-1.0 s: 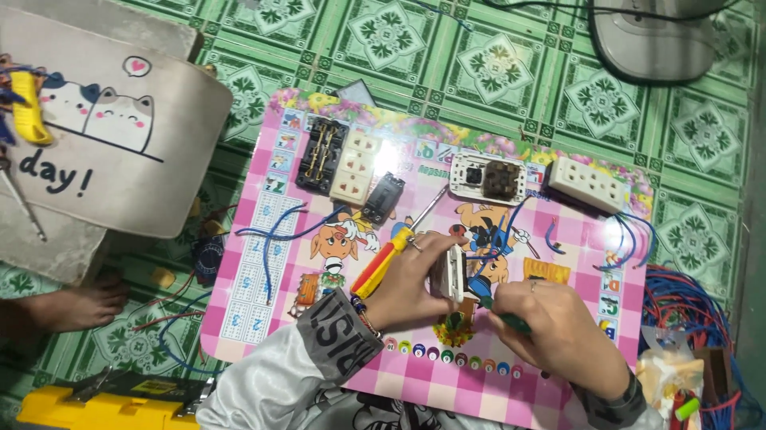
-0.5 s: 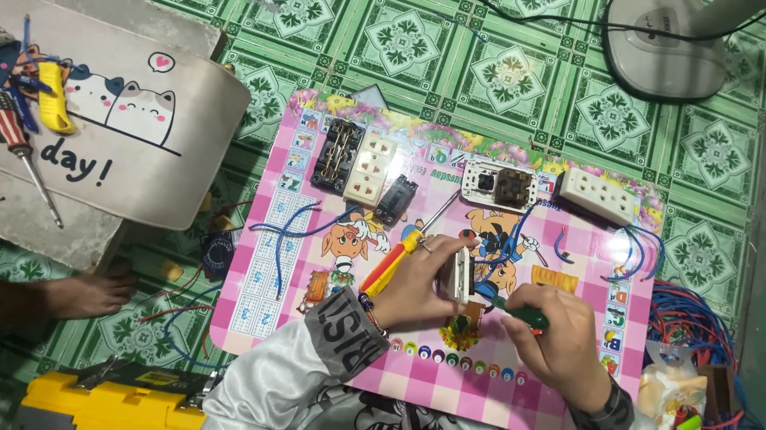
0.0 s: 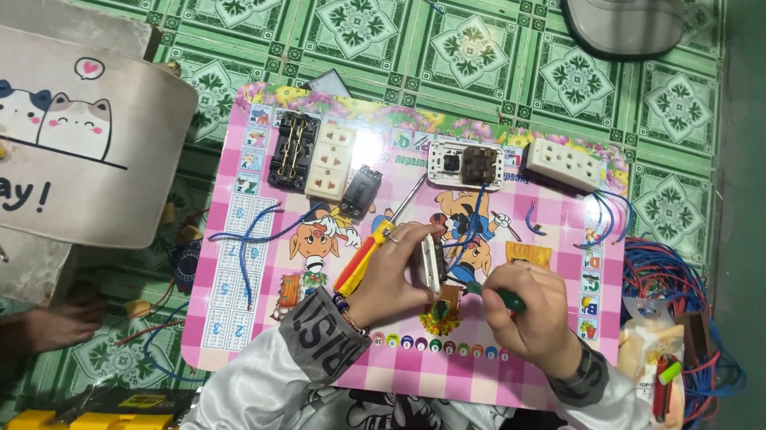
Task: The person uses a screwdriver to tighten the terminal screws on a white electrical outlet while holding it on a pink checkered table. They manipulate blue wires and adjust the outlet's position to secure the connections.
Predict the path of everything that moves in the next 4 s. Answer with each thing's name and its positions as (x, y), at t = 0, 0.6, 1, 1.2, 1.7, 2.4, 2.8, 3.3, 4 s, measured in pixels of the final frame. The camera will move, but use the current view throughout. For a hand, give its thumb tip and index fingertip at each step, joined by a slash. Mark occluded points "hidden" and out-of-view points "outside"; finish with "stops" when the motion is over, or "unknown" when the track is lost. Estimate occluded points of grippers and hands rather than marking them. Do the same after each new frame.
green-handled screwdriver: (493, 294) (491, 294) (487, 297) (484, 296) (479, 295) (526, 282) (480, 289) (480, 292) (470, 285)
right hand: (487, 291)/(489, 289) (481, 290)/(488, 289) (473, 292)/(484, 291) (470, 291)/(481, 291) (463, 293)/(466, 283) (529, 283)/(533, 275) (466, 290)/(474, 282) (449, 283)/(483, 290) (451, 291)/(469, 298)

